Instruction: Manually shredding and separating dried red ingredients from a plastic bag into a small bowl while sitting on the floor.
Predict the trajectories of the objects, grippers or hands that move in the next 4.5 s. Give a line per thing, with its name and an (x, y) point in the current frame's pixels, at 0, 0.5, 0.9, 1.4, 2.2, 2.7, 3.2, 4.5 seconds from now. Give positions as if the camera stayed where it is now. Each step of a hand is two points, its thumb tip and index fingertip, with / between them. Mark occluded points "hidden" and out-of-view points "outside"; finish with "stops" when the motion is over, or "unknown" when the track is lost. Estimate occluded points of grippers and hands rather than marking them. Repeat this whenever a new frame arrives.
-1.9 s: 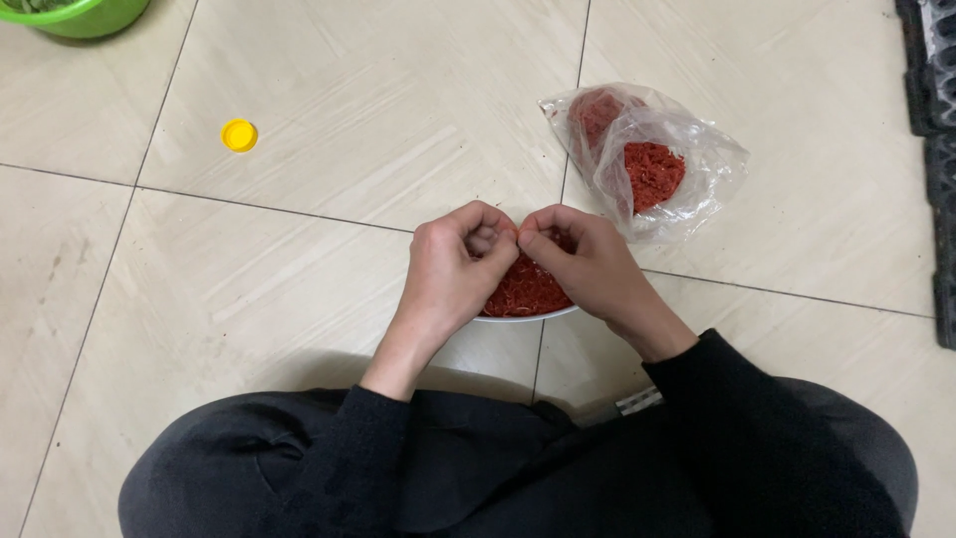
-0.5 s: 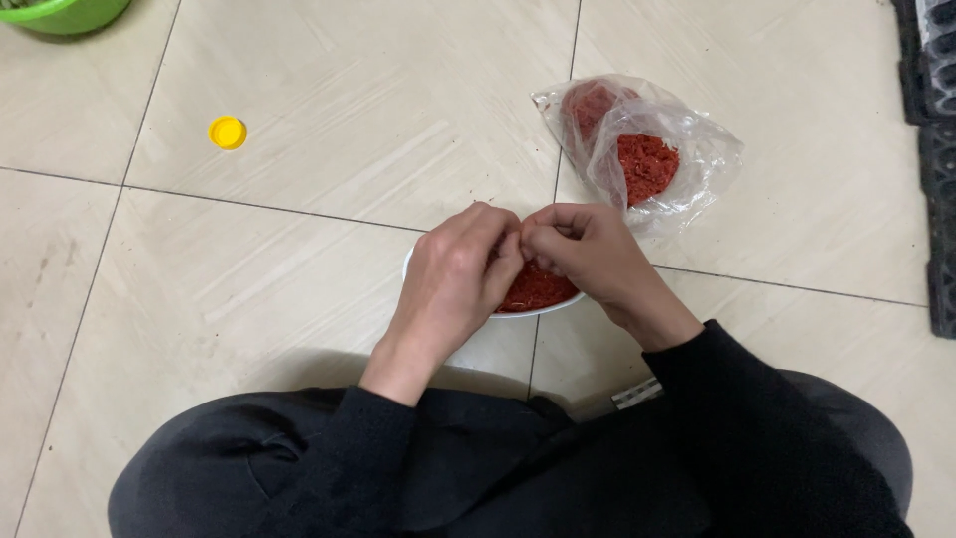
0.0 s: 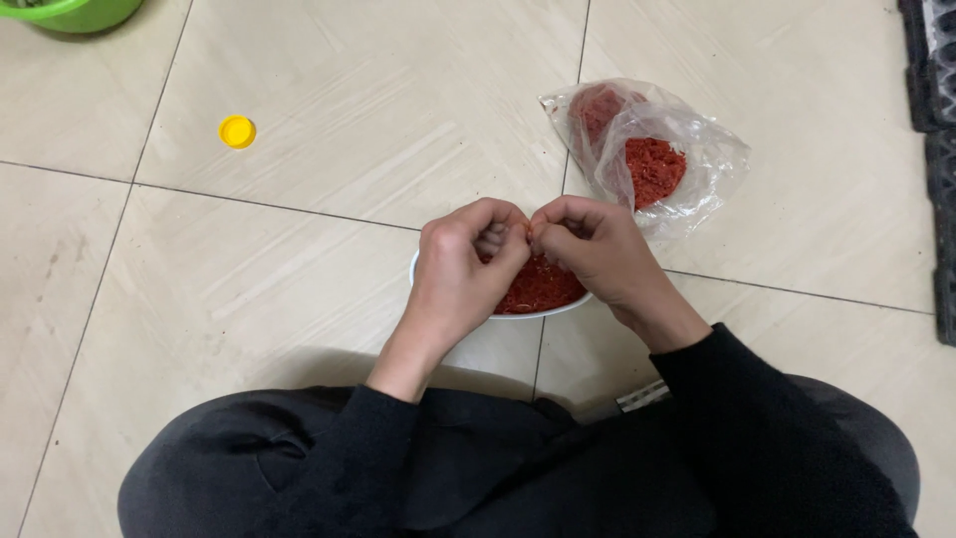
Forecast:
clump of dried red shreds: (530, 232) (523, 226) (520, 227) (491, 207) (568, 235) (560, 232) (559, 234) (524, 239)
left hand: (518, 236)/(523, 236) (513, 236)/(516, 235) (511, 240)/(515, 242) (474, 209)/(482, 213) (505, 261)/(507, 261) (502, 263)/(505, 265) (499, 269)/(501, 263) (514, 263)/(518, 243)
right hand: (533, 239)/(527, 238) (522, 236)/(523, 239) (522, 237)/(522, 241) (543, 227)/(527, 231) (569, 209)/(535, 210) (568, 217)/(534, 207) (557, 211)/(538, 207) (543, 240)/(517, 225)

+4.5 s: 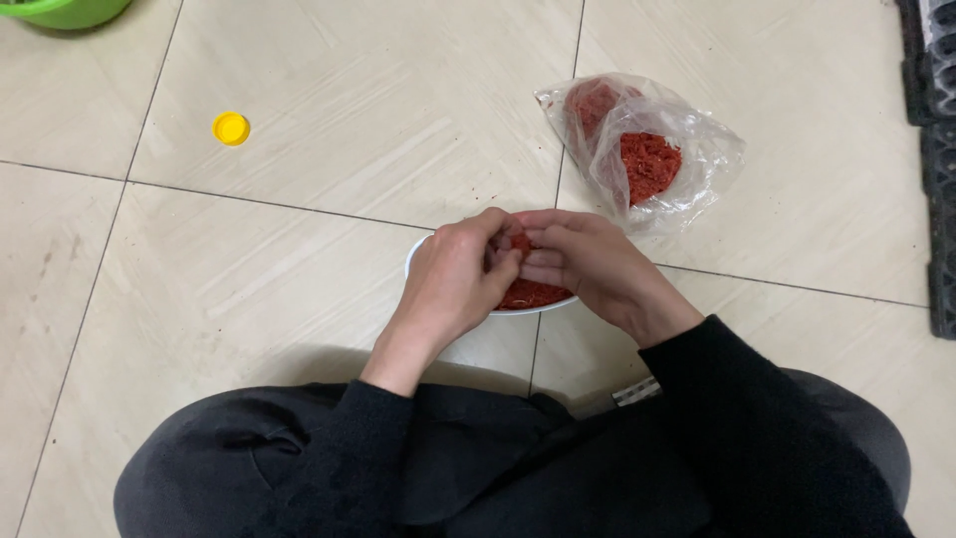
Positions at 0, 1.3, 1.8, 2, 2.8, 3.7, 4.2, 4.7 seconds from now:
left hand: (510, 264)/(514, 245) (481, 236)/(491, 236) (499, 249)/(503, 247) (501, 249)/(505, 245) (502, 246)/(504, 243) (492, 243)/(501, 244) stops
right hand: (539, 241)/(513, 226) (514, 242)/(512, 258) (514, 246)/(515, 255) (516, 239)/(516, 251) (513, 236)/(513, 256) (530, 230)/(516, 248) (536, 224)/(520, 251) (541, 221)/(531, 238)

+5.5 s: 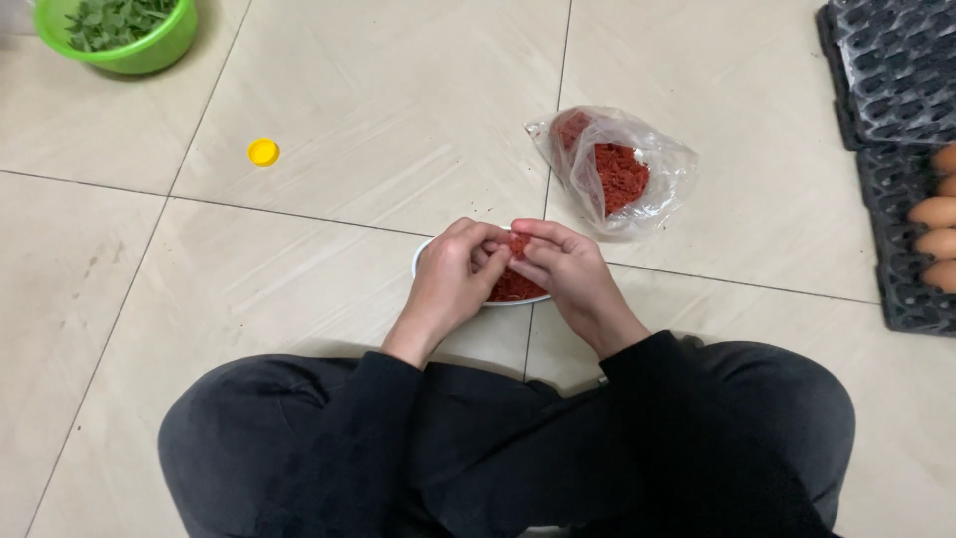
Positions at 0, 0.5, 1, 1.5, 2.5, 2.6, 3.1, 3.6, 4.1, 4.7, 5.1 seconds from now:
clump of dried red shreds: (517, 244) (515, 249) (523, 246) (520, 252) (516, 251) (516, 252) (515, 254) (527, 243) (535, 226) (536, 236) (519, 243)
left hand: (503, 257)/(506, 245) (488, 242)/(493, 246) (494, 260)/(498, 258) (503, 258)/(510, 239) (506, 261)/(517, 244) (507, 257)/(508, 253) (498, 243)/(499, 257) (509, 250)/(509, 233) (500, 237)/(509, 237) (510, 252)/(507, 247) (504, 249)/(507, 246)
right hand: (525, 249)/(514, 224) (520, 255)/(509, 231) (539, 241)/(519, 229) (531, 251)/(516, 228) (526, 253)/(525, 225) (527, 252)/(521, 229) (529, 250)/(515, 236) (541, 242)/(524, 228) (540, 224)/(535, 219) (544, 226)/(539, 219) (532, 236)/(525, 236)

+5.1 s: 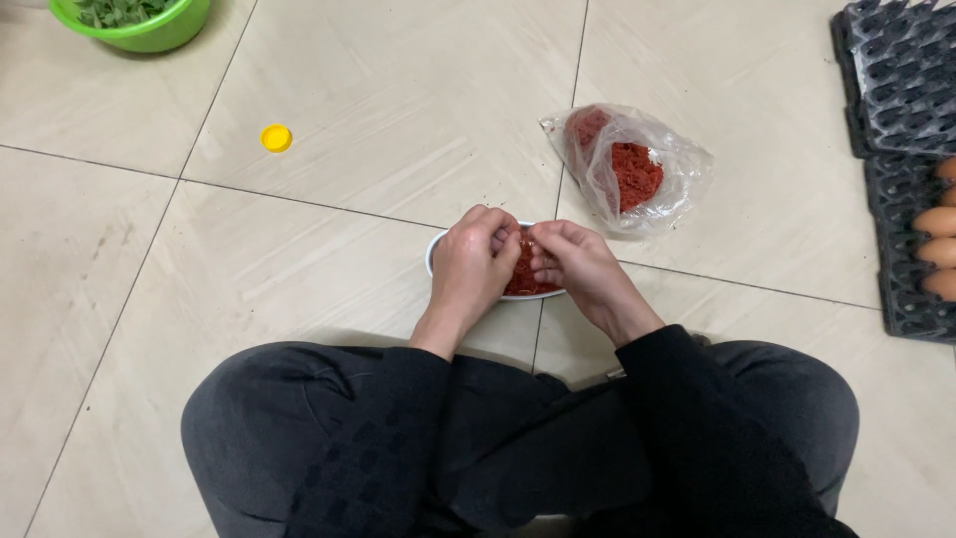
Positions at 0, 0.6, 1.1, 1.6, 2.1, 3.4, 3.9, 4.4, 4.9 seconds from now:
clump of dried red shreds: (524, 238) (526, 238) (522, 236) (522, 236) (523, 238) (526, 243) (544, 253) (543, 253) (532, 245)
left hand: (511, 241)/(514, 239) (516, 243)/(520, 236) (511, 235)/(518, 233) (516, 236)/(517, 242) (508, 245)/(508, 242) (515, 253)/(510, 236) (517, 251)/(518, 244) (520, 248)/(520, 241) (527, 252)/(525, 239)
right hand: (537, 232)/(529, 233) (533, 230)/(525, 247) (519, 244)/(519, 242) (518, 245)/(520, 244) (531, 244)/(526, 244) (535, 244)/(525, 249) (545, 219)/(524, 243) stops

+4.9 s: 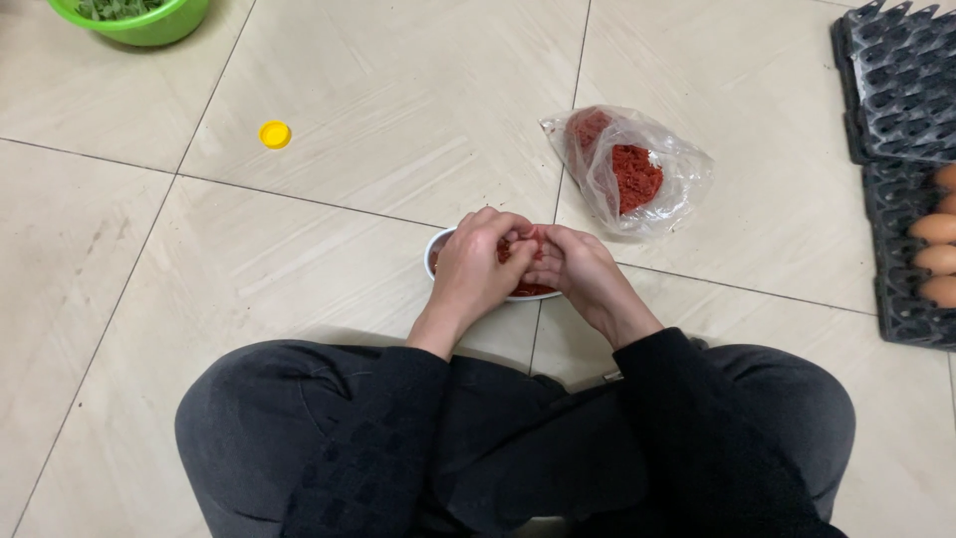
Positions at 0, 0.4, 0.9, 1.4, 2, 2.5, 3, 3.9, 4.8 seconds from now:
clump of dried red shreds: (535, 244) (530, 236) (532, 237) (527, 238) (530, 236) (527, 235) (527, 235) (526, 237) (522, 226)
left hand: (529, 251)/(528, 238) (519, 247)/(520, 239) (517, 240)/(518, 242) (518, 241)/(528, 233) (522, 234)/(523, 232) (517, 235)/(523, 234) (522, 238)/(524, 234) (517, 244)/(516, 242) (495, 222)/(501, 219)
right hand: (547, 225)/(521, 235) (539, 243)/(527, 231) (541, 242)/(530, 225) (534, 236)/(524, 241) (533, 241)/(530, 246) (536, 233)/(525, 244) (532, 242)/(524, 249) (526, 246)/(531, 246) (542, 245)/(534, 245)

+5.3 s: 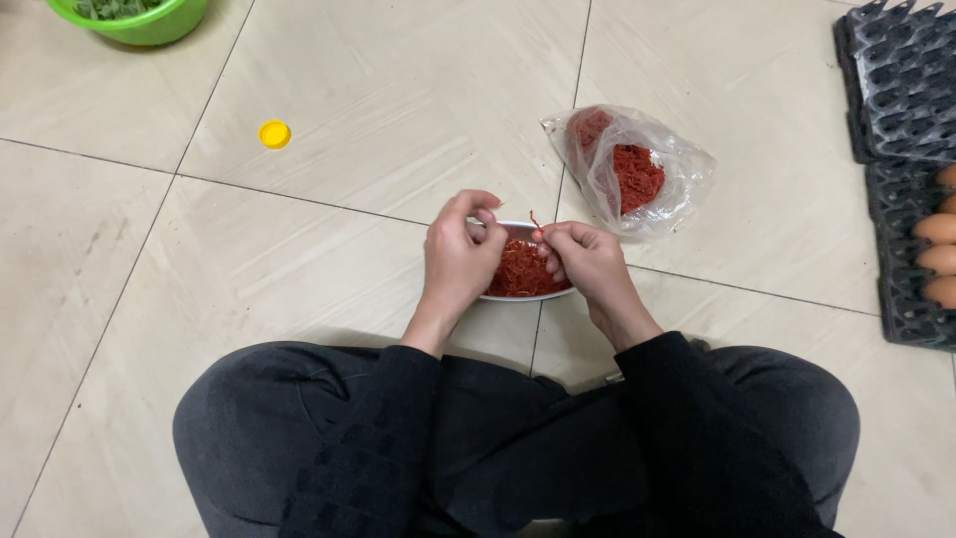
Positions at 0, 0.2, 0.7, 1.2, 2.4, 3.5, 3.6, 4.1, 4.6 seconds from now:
clump of dried red shreds: (536, 226) (532, 227) (526, 234) (522, 230) (525, 232) (536, 244) (536, 245) (545, 247) (555, 252)
left hand: (495, 230)/(497, 208) (501, 239)/(512, 233) (518, 242)/(520, 236) (512, 238)/(510, 238) (513, 234)/(516, 240) (505, 245)/(513, 240) (505, 246)/(514, 240) (509, 233)/(510, 242) (516, 245)/(521, 241)
right hand: (548, 237)/(535, 239) (546, 238)/(535, 243) (539, 239)/(530, 248) (530, 249)/(526, 249) (533, 239)/(529, 239) (547, 239)/(536, 245) (546, 242)/(534, 246) (551, 236)/(536, 237) (571, 225)/(547, 234)

